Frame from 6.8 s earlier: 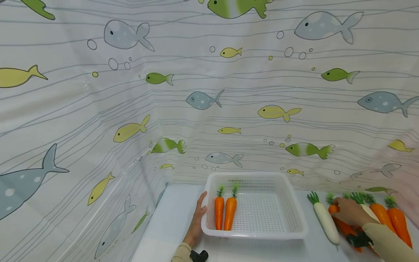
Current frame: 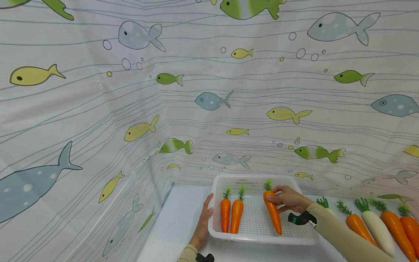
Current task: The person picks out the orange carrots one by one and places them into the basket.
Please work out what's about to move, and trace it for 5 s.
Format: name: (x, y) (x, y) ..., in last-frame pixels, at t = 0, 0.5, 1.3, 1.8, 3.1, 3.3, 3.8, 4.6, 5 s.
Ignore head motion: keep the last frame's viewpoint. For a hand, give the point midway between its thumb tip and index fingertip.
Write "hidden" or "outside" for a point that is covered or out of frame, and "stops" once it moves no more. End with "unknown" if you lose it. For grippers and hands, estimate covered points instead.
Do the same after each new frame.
orange toy carrot with green top: (272, 210) (263, 213) (256, 215) (255, 215) (252, 215) (252, 216) (249, 216) stops
right hand: (265, 198) (256, 202) (251, 206) (250, 206) (248, 208) stops

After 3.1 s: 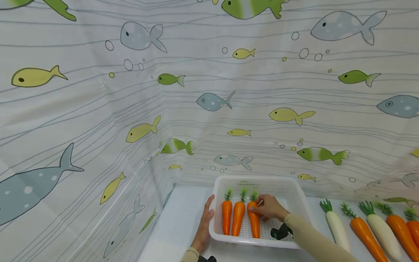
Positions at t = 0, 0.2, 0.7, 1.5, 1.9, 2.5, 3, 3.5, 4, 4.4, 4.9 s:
right hand: (249, 210) (249, 210) (248, 211) (247, 210) (246, 210) (246, 211) (247, 210) (251, 207) (273, 196) (302, 192) (342, 196)

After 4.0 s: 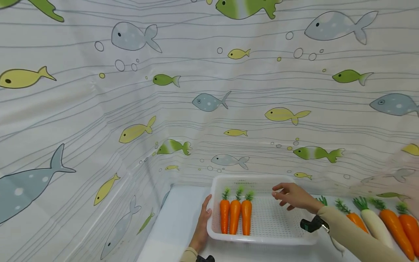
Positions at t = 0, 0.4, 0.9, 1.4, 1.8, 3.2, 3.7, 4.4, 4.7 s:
orange toy carrot with green top: (360, 227) (360, 227) (360, 227) (360, 227) (360, 227) hidden (358, 239) (351, 227) (347, 221)
right hand: (270, 194) (298, 190) (337, 193) (350, 211) (353, 222) unknown

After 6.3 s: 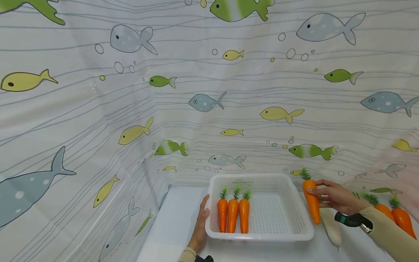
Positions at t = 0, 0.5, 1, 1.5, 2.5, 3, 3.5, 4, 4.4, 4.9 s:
orange toy carrot with green top: (312, 200) (300, 201) (289, 201) (279, 203) (264, 212) (258, 213) (256, 215) stops
right hand: (308, 189) (297, 190) (285, 190) (274, 193) (260, 203) (253, 204) (250, 207) stops

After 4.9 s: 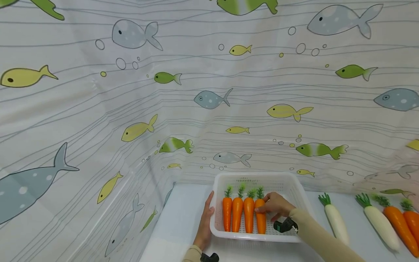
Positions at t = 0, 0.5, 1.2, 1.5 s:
right hand: (256, 209) (256, 209) (259, 203) (259, 196)

